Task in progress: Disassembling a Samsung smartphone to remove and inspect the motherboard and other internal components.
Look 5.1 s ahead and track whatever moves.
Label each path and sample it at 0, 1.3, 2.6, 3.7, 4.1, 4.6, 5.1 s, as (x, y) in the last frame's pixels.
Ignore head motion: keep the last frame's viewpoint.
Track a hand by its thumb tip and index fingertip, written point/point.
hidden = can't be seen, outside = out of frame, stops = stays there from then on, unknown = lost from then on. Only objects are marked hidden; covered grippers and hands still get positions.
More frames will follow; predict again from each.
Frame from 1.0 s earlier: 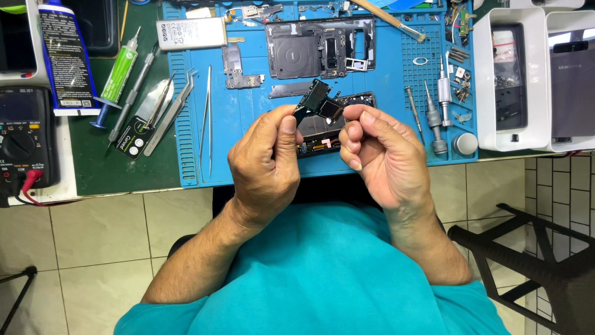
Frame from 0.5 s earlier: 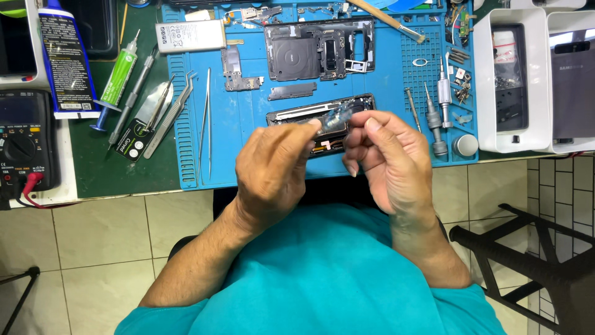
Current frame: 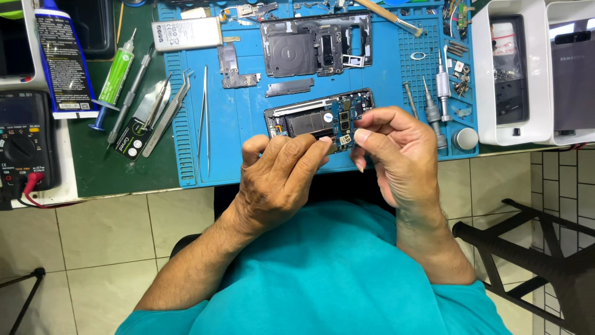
smartphone motherboard: (344, 122) (346, 127) (332, 115) (332, 117) (329, 118) stops
left hand: (325, 151)/(329, 142) (329, 154)/(330, 149) (297, 121)/(308, 116) (297, 125)/(308, 119) (293, 116)/(306, 117) stops
right hand: (359, 133)/(358, 124) (349, 137)/(359, 134) (353, 127)/(360, 114) (345, 135)/(359, 117) (347, 141)/(357, 117) (349, 136)/(358, 114) (346, 133)/(354, 113)

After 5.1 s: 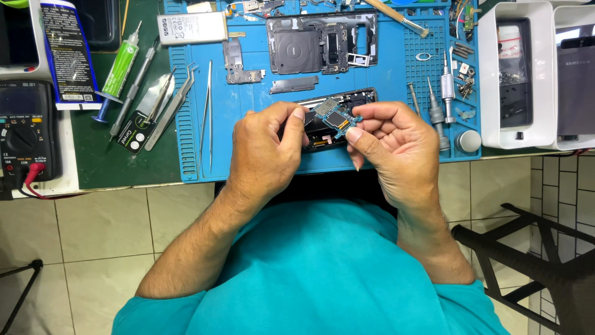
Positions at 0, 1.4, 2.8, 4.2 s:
smartphone motherboard: (332, 114) (276, 85) (267, 83) (269, 94)
left hand: (299, 111)/(312, 114) (256, 105)/(249, 80) (245, 97)/(239, 79) (250, 104)/(250, 100)
right hand: (350, 131)/(359, 112) (305, 94)/(308, 76) (296, 90)/(296, 77) (295, 97)/(288, 92)

